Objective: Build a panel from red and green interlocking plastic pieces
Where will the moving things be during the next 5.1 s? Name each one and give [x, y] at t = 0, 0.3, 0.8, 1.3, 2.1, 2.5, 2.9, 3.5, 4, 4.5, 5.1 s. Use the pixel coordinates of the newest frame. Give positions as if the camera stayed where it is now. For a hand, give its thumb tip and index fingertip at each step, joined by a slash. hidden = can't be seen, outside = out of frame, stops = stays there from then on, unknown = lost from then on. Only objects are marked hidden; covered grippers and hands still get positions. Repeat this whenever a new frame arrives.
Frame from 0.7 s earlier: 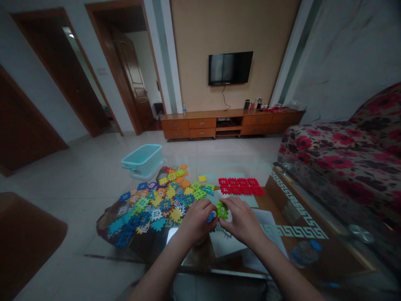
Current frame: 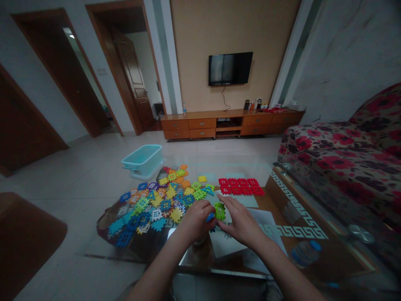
lime green interlocking plastic piece: [219, 211] [215, 197] [216, 196] [216, 197] [220, 197] [228, 198] stops
left hand: [214, 220]/[216, 216] [210, 205]/[209, 204] [212, 204]/[210, 204] [211, 204]/[211, 204] [217, 203]/[216, 203] [225, 203]/[226, 203] stops
right hand: [221, 221]/[217, 196] [221, 207]/[224, 196] [223, 204]/[223, 200] [222, 203]/[223, 201] [227, 202]/[227, 201] [234, 203]/[233, 202] stops

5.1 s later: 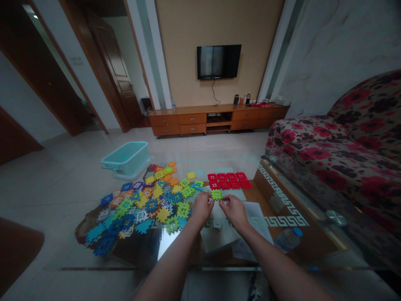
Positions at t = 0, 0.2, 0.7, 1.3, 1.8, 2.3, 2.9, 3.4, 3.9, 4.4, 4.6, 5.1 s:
left hand: [212, 200]/[212, 199] [213, 200]/[212, 199] [213, 200]/[212, 198] [213, 200]/[212, 198] [213, 200]/[211, 198] [213, 200]/[211, 197] [212, 201]/[211, 198] [212, 201]/[211, 197] [212, 201]/[211, 197] [210, 200]/[209, 194] [198, 190]/[199, 188] [177, 221]/[180, 209]
right hand: [222, 200]/[223, 200] [222, 200]/[223, 199] [222, 200]/[223, 199] [221, 200]/[223, 199] [221, 199]/[223, 199] [221, 200]/[223, 200] [223, 201]/[223, 200] [223, 201]/[223, 200] [223, 201]/[222, 199] [226, 201]/[224, 199] [230, 195]/[228, 192] [203, 246]/[202, 240]

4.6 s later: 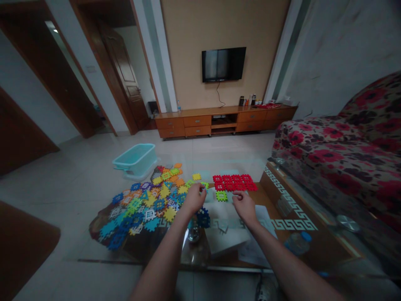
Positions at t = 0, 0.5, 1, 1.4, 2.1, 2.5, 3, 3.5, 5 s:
lime green interlocking plastic piece: hidden hidden hidden hidden [184, 193] [205, 199] [215, 196] [214, 198] [212, 200]
left hand: [204, 190]/[205, 189] [184, 220]/[187, 208] [192, 218]/[195, 205] [193, 218]/[193, 205] [189, 201]/[184, 196] [205, 199]/[198, 197] [181, 213]/[181, 207] [177, 234]/[184, 214] [205, 200]/[208, 197]
right hand: [235, 197]/[233, 194] [209, 245]/[208, 239] [212, 249]/[210, 239] [213, 248]/[210, 240] [212, 243]/[210, 237] [205, 212]/[207, 212] [217, 198]/[218, 202] [215, 199]/[217, 204] [217, 196]/[217, 191]

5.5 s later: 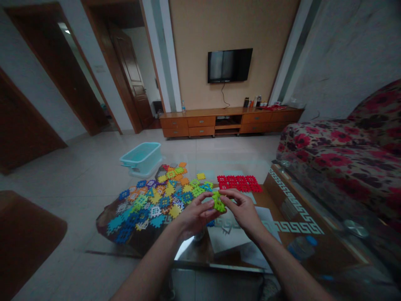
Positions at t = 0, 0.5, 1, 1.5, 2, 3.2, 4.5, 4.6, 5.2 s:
left hand: [215, 203]/[213, 195] [212, 203]/[211, 199] [214, 204]/[213, 200] [210, 200]/[216, 202] [211, 201]/[216, 204] [211, 198]/[215, 201] [212, 214]/[214, 208] [213, 214]/[214, 209] [210, 209]/[211, 206]
right hand: [222, 197]/[219, 193] [216, 208]/[215, 192] [219, 212]/[215, 196] [220, 214]/[216, 198] [217, 216]/[213, 201] [217, 217]/[213, 200] [222, 213]/[221, 199] [222, 213]/[220, 199] [220, 211]/[221, 189]

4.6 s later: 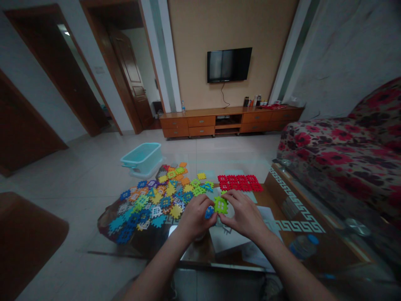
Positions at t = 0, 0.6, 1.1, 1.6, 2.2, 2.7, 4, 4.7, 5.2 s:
lime green interlocking plastic piece: [221, 205] [217, 200] [215, 195] [216, 195] [216, 194] [218, 192] [238, 197] stops
left hand: [214, 214]/[215, 208] [211, 209]/[212, 206] [210, 203]/[208, 202] [210, 204]/[209, 203] [212, 204]/[209, 202] [212, 204]/[210, 199] [217, 213]/[216, 207] stops
right hand: [223, 213]/[221, 198] [221, 210]/[221, 189] [222, 203]/[223, 200] [222, 202]/[223, 200] [223, 201]/[224, 200] [226, 198]/[227, 197] [244, 201]/[245, 201] stops

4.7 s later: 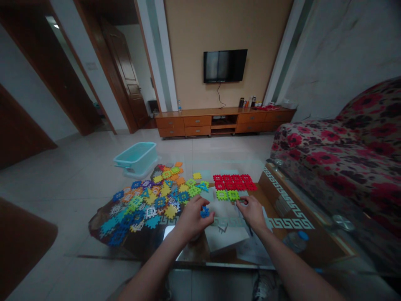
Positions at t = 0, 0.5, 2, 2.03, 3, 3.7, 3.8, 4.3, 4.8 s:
left hand: [212, 213]/[211, 207] [213, 213]/[212, 207] [213, 215]/[212, 209] [213, 215]/[212, 209] [213, 216]/[212, 209] [213, 217]/[212, 209] [214, 217]/[212, 209] [212, 218]/[211, 210] [185, 213]/[187, 204]

